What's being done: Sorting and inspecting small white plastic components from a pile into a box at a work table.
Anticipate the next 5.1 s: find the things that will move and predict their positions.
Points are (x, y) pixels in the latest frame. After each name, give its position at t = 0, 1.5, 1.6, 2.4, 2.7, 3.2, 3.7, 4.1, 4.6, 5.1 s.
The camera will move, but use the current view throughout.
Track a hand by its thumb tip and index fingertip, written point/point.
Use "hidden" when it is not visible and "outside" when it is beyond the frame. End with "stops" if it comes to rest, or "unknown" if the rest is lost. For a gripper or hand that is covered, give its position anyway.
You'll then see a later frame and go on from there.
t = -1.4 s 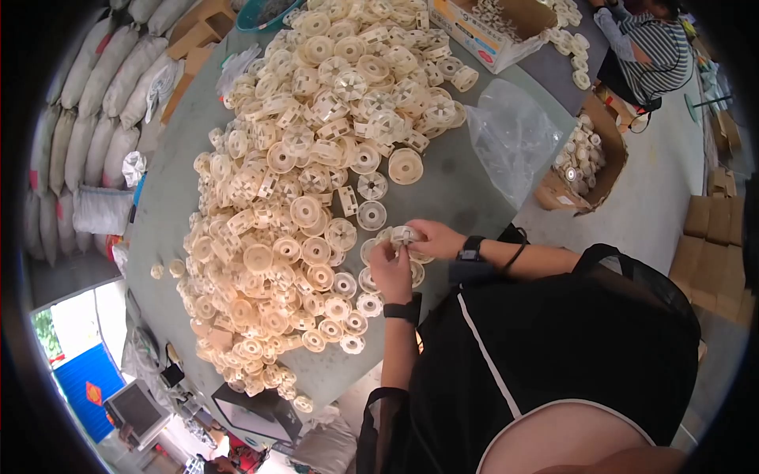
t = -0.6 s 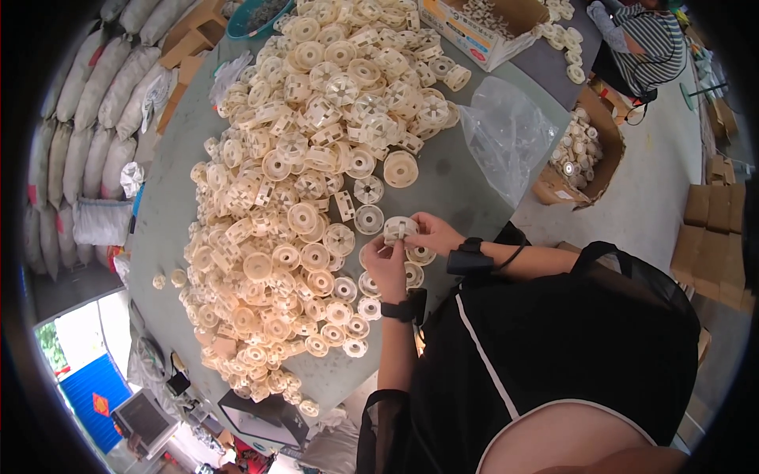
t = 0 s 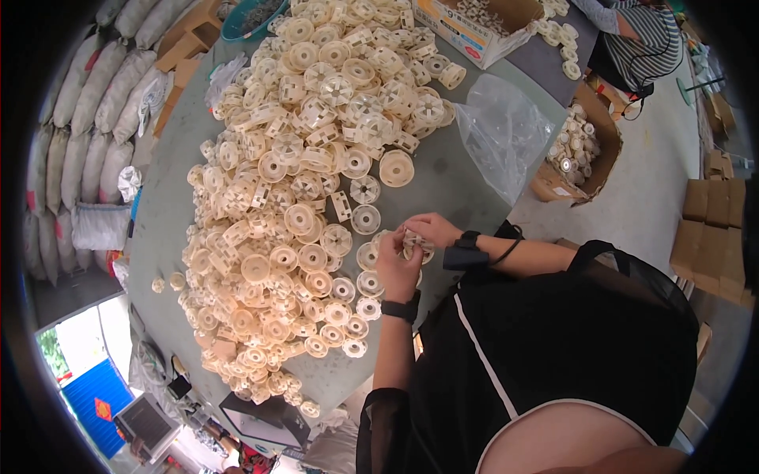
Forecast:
cream plastic wheel housing: (409, 241) (417, 226) (416, 228) (421, 218) (414, 220) (413, 228) (427, 222) (428, 209) (437, 202) (427, 209)
left hand: (415, 244)/(403, 234) (412, 237)/(406, 236) (411, 238)/(405, 236) (416, 232)/(404, 225) (415, 233)/(404, 224) (411, 238)/(401, 229) (422, 240)/(416, 229) (428, 231)/(421, 219) (423, 223)/(422, 215) (425, 224)/(427, 218)
right hand: (407, 225)/(399, 229) (420, 241)/(412, 221) (421, 244)/(410, 223) (419, 227)/(419, 207) (416, 229)/(416, 211) (419, 235)/(414, 222) (424, 209)/(423, 215) (423, 208)/(426, 200) (435, 186)/(434, 188) (425, 193)/(419, 204)

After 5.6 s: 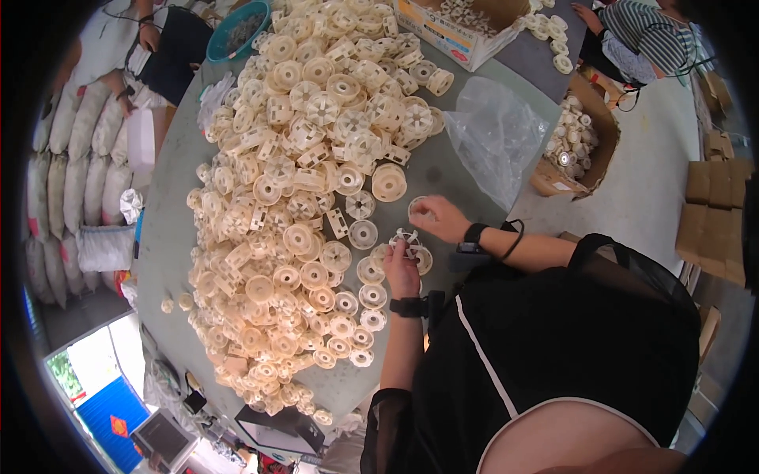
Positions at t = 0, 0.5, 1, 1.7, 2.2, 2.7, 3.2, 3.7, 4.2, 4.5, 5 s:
white star-shaped insert: (406, 242) (418, 231) (459, 210) (478, 145) (507, 62) (484, 14) hidden hidden hidden hidden hidden
clear plastic bag: (495, 136) (495, 136) (495, 136) (495, 136) (495, 136) (495, 136) (495, 148) (477, 147) stops
left hand: (402, 241)/(402, 238) (391, 230)/(412, 219) (439, 194)/(449, 189) (446, 179)/(455, 178) (472, 218)/(464, 209) (467, 217)/(459, 213) (458, 187)/(452, 186) (436, 191)/(427, 194) (541, 186)/(537, 173) (539, 221)/(536, 218) (479, 198)/(478, 189)
right hand: (414, 222)/(415, 203) (430, 240)/(427, 229) (464, 201)/(457, 190) (491, 143)/(483, 142) (518, 69)/(514, 69) (503, 14)/(494, 13) (498, 180)/(497, 163) (501, 262)/(495, 256) (554, 259)/(547, 256) (549, 285)/(547, 277) (550, 282)/(557, 272)

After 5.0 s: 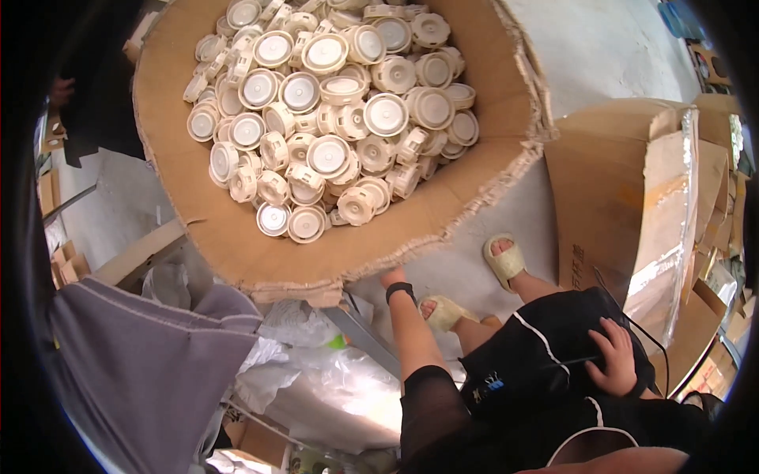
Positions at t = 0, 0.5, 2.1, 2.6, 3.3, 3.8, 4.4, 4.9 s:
left hand: (382, 269)/(367, 260) (442, 300)/(432, 294) outside outside outside outside outside outside
right hand: (588, 368)/(589, 334) (570, 372)/(576, 340) outside outside outside outside outside outside

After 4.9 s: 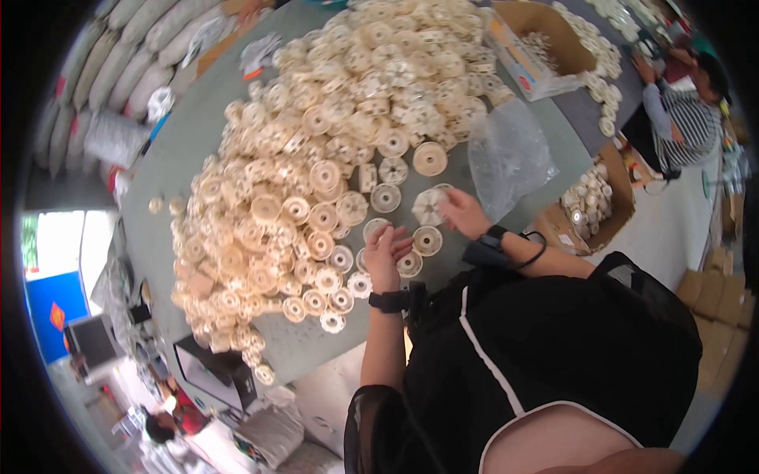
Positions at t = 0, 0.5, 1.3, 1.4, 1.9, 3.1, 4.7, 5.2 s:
cream plastic wheel housing: (431, 207) (428, 255) (473, 233) (475, 225) (440, 244) (453, 229) (400, 241) (384, 250)
white star-shaped insert: (431, 207) (426, 257) (474, 236) (475, 230) (438, 248) (448, 233) (401, 245) (383, 259)
beige plastic stool: (408, 344) (408, 344) (408, 344) (408, 344) (408, 344) (425, 347) hidden hidden
left hand: (394, 229)/(397, 226) (430, 259)/(416, 248) (476, 237)/(459, 238) (476, 228)/(459, 228) (447, 247)/(424, 244) (466, 303)/(470, 304) (391, 253)/(388, 232) (379, 257)/(370, 249)
right hand: (439, 205)/(435, 200) (442, 254)/(426, 241) (476, 221)/(468, 219) (477, 208)/(469, 209) (451, 223)/(441, 223) (465, 218)/(456, 214) (408, 250)/(400, 237) (389, 251)/(385, 241)

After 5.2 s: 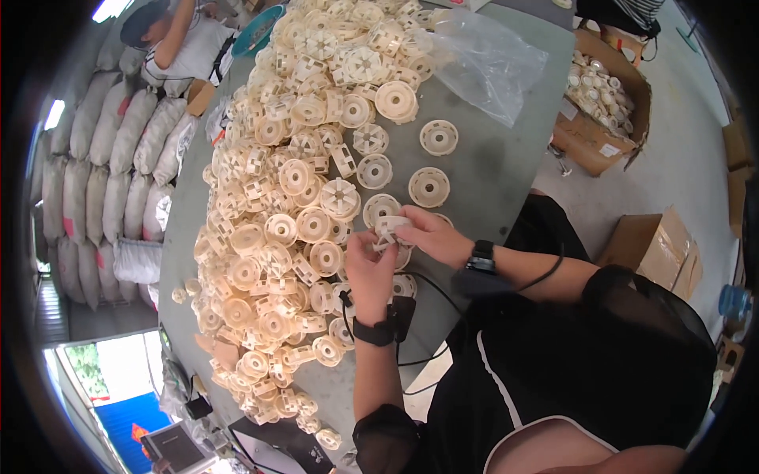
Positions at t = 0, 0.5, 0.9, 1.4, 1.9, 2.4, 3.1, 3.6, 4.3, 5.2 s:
cream plastic wheel housing: (390, 230) (392, 220) (386, 192) (380, 184) (381, 203) (386, 217) (398, 216) stops
white star-shaped insert: (387, 238) (386, 221) (386, 206) (381, 218) (386, 225) (393, 242) (404, 188) (425, 43) outside hidden
left hand: (392, 245)/(376, 239) (389, 217)/(386, 211) (392, 215)/(388, 205) (377, 220)/(375, 212) (384, 228)/(380, 222) (371, 232)/(380, 227) (377, 230)/(397, 226) (357, 260)/(358, 253) (328, 244)/(336, 246) (415, 285)/(375, 249)
right hand: (397, 229)/(389, 222) (394, 201)/(384, 203) (393, 176)/(386, 179) (386, 191)/(384, 185) (394, 191)/(389, 200) (394, 208)/(393, 208) (413, 174)/(406, 177) (435, 44)/(431, 42) outside (430, 177)/(424, 165)

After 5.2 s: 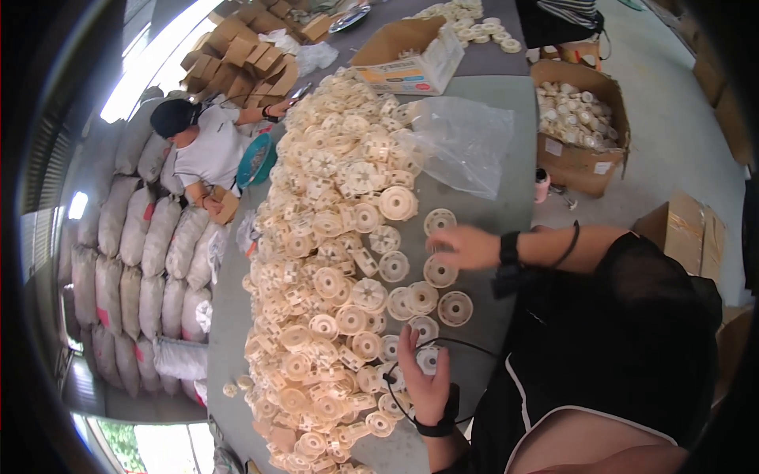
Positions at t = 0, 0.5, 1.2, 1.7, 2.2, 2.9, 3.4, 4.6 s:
cream wheel with star insert: (369, 295) (369, 295) (369, 295) (368, 298) (374, 339) (407, 355) (413, 353) (415, 340)
left hand: (444, 352)/(405, 329) (459, 363)/(434, 340) (468, 362)/(453, 341) (470, 373)/(457, 354) (402, 362)/(401, 361) (404, 368)/(386, 365) (414, 360)/(388, 353) (413, 353)/(399, 350)
right hand: (439, 261)/(433, 252) (456, 176)/(455, 166) (437, 212)/(434, 202) (377, 310)/(356, 287) (410, 357)/(374, 348) (419, 364)/(419, 345) (422, 361)/(421, 340) (415, 342)/(405, 330)

